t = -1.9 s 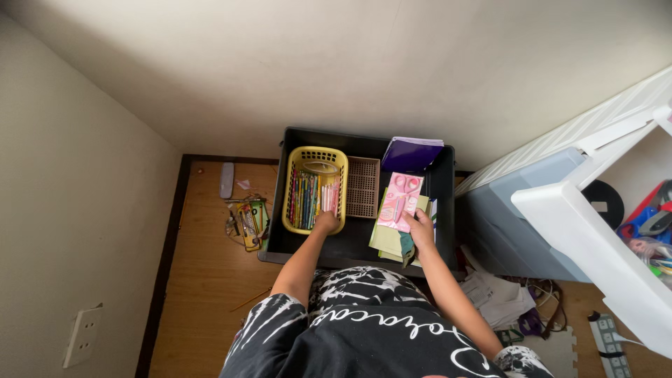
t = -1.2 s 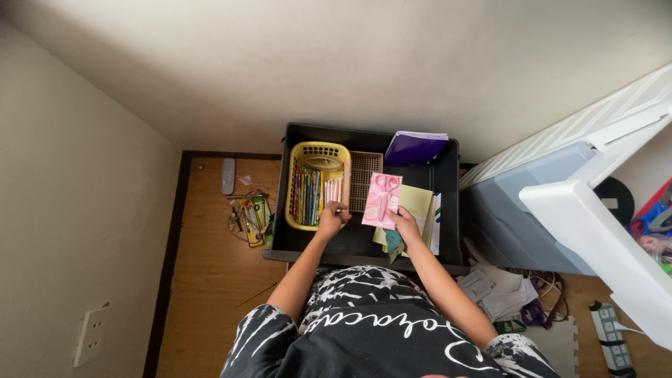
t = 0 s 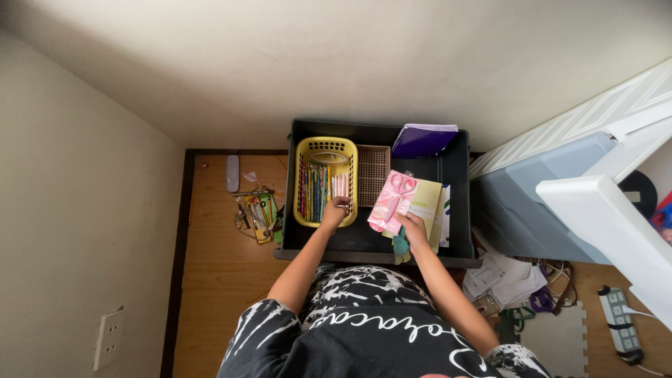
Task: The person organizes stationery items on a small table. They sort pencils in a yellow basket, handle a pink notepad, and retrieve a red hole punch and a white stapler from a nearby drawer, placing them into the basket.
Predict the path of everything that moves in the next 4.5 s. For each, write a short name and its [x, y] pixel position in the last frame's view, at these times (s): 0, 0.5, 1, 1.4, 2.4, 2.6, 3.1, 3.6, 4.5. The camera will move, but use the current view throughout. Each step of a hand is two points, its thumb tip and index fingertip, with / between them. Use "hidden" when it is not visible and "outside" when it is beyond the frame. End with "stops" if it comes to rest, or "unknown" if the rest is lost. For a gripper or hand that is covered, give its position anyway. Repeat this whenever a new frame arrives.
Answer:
pink packaged scissors: [393, 202] [407, 204] [410, 205] stops
left hand: [350, 206]/[352, 197] [349, 204]/[343, 187] [350, 195]/[336, 179] [351, 193]/[333, 179] [350, 195]/[330, 180] [349, 193]/[331, 179] [347, 193]/[330, 180] [346, 187]/[330, 176] [350, 191]/[332, 179]
right hand: [395, 213]/[391, 209] [409, 214]/[405, 209] stops

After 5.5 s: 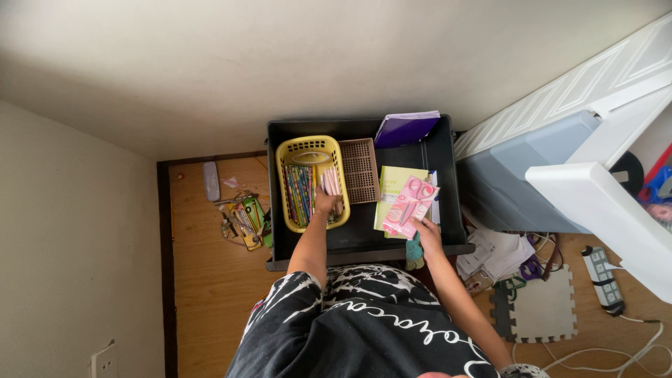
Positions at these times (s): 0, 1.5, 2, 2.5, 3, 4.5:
bunch of pink pens: [330, 183] [311, 187] stops
left hand: [343, 193]/[321, 178] [324, 194]/[314, 194] [315, 203]/[293, 181] [317, 199]/[302, 178] [321, 205]/[323, 184] [324, 202]/[321, 186]

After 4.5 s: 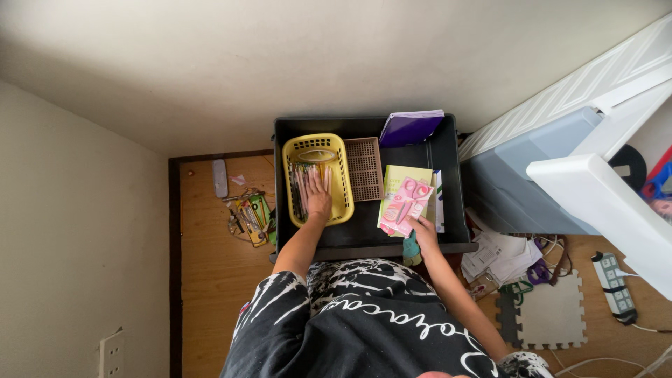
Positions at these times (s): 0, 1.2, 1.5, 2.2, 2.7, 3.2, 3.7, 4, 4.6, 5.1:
pink packaged scissors: [407, 206] [408, 206] [408, 205] [409, 206] [408, 207] [408, 206] [400, 200] [395, 194] stops
bunch of pink pens: [309, 186] [303, 185] [307, 185] [307, 183] [308, 183] [309, 188] [309, 204] stops
left hand: [323, 197]/[320, 181] [331, 195]/[326, 185] [324, 198]/[321, 188] [321, 199]/[317, 189] [319, 200]/[317, 188] [324, 198]/[323, 183] [363, 195]/[362, 187] [384, 206]/[384, 199] [372, 205]/[379, 206] [347, 213]/[342, 204]
right hand: [407, 215]/[403, 211] [408, 213]/[404, 210] [408, 213]/[404, 210] [408, 214]/[403, 211] [409, 214]/[404, 211] [408, 215]/[404, 211] [403, 210]/[399, 205] [400, 207]/[394, 201] [399, 204]/[392, 198] [406, 203]/[397, 196]

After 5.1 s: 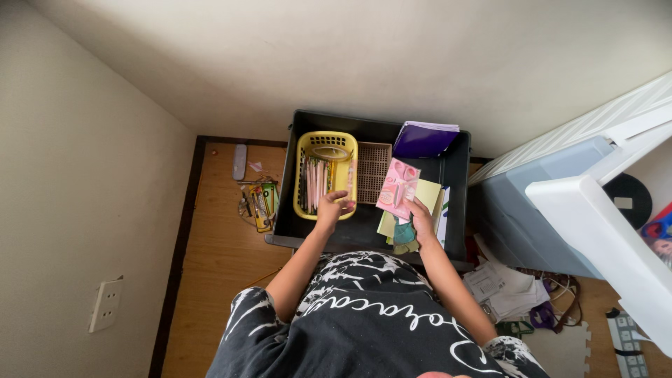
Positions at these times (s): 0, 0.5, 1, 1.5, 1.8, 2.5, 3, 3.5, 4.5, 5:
pink packaged scissors: [398, 188] [407, 194] [408, 192] [387, 184] [376, 181] [386, 182] [385, 189] [381, 175] [382, 184] [378, 178]
teal cleaning cloth: [404, 234] [412, 240] [414, 240] [402, 232] [405, 208] [369, 190] [375, 171] [366, 201] [379, 179] [370, 200]
translucent pink ruler: [351, 181] [339, 187] [339, 181] [335, 187] stops
left hand: [349, 202]/[347, 193] [339, 203]/[337, 191] [343, 193]/[345, 188] [374, 204]/[376, 186] [364, 201]/[366, 182] [368, 209]/[372, 188] [370, 209]/[372, 186] [364, 207]/[366, 181] [368, 205]/[370, 182] [365, 204]/[364, 179]
right hand: [407, 200]/[400, 192] [415, 205]/[409, 198] [414, 205]/[410, 198] [392, 198]/[388, 191] [406, 194]/[406, 186] [378, 202]/[367, 191] [386, 185]/[376, 172] [376, 215]/[363, 204] [387, 194]/[379, 181] [382, 214]/[370, 202]

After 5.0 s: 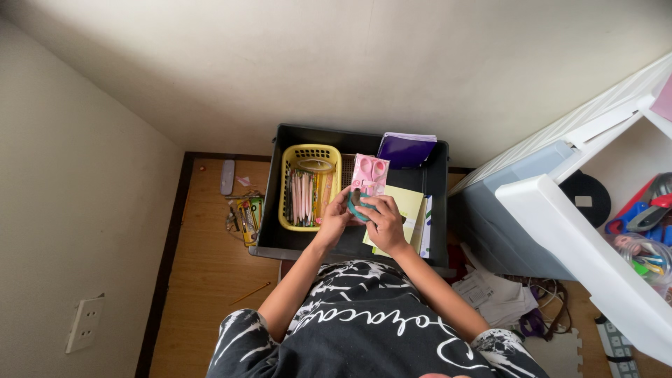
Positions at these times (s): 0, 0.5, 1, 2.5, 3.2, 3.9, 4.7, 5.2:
pink packaged scissors: [366, 186] [372, 197] [371, 198] [359, 195] [357, 203] [346, 191] [345, 199] [346, 217]
teal cleaning cloth: [358, 206] [385, 171] [400, 176] [354, 206] [367, 186] [370, 219] [383, 216] [374, 225]
left hand: [354, 211]/[353, 187] [359, 219]/[360, 192] [353, 218]/[361, 194] [338, 200]/[361, 201] [341, 199]/[369, 207] [332, 194]/[356, 185] [337, 209]/[311, 184] [331, 217]/[339, 191]
right hand: [371, 220]/[358, 208] [391, 185]/[386, 172] [396, 177]/[400, 167] [361, 215]/[348, 205] [375, 198]/[362, 185] [356, 221]/[362, 213] [376, 210]/[376, 209] [368, 224]/[372, 226]

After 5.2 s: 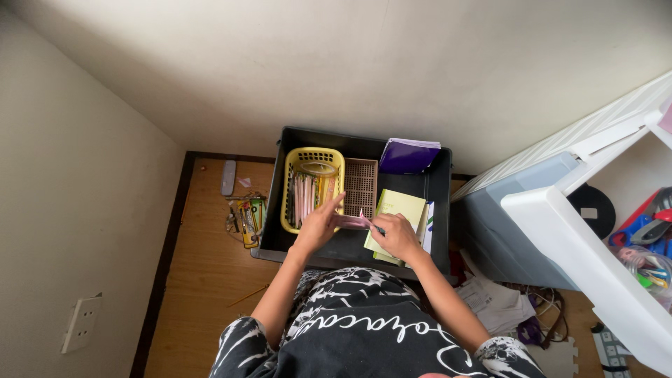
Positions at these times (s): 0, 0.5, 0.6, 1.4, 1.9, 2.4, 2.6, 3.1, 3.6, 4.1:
pink packaged scissors: [350, 220] [348, 202] [341, 194] [315, 153] [314, 149] [314, 146] [316, 147] [318, 153] [335, 183] [339, 191]
teal cleaning cloth: [378, 229] [380, 227] [381, 227] [395, 235] [396, 240] [393, 237] [392, 236] [397, 239] [395, 238] [401, 243]
left hand: [335, 220]/[344, 194] [331, 205]/[344, 198] [326, 197]/[339, 189] [324, 157]/[323, 158] [330, 153]/[332, 145] [306, 162]/[312, 142] [311, 156]/[315, 140] [306, 159]/[311, 155] [336, 199]/[337, 196] [345, 211]/[345, 201]
right hand: [372, 228]/[376, 230] [369, 226]/[369, 209] [370, 226]/[370, 211] [386, 233]/[386, 223] [386, 237]/[389, 228] [383, 234]/[384, 225] [383, 235]/[384, 224] [388, 237]/[389, 228] [388, 236]/[388, 229] [392, 239]/[393, 233]

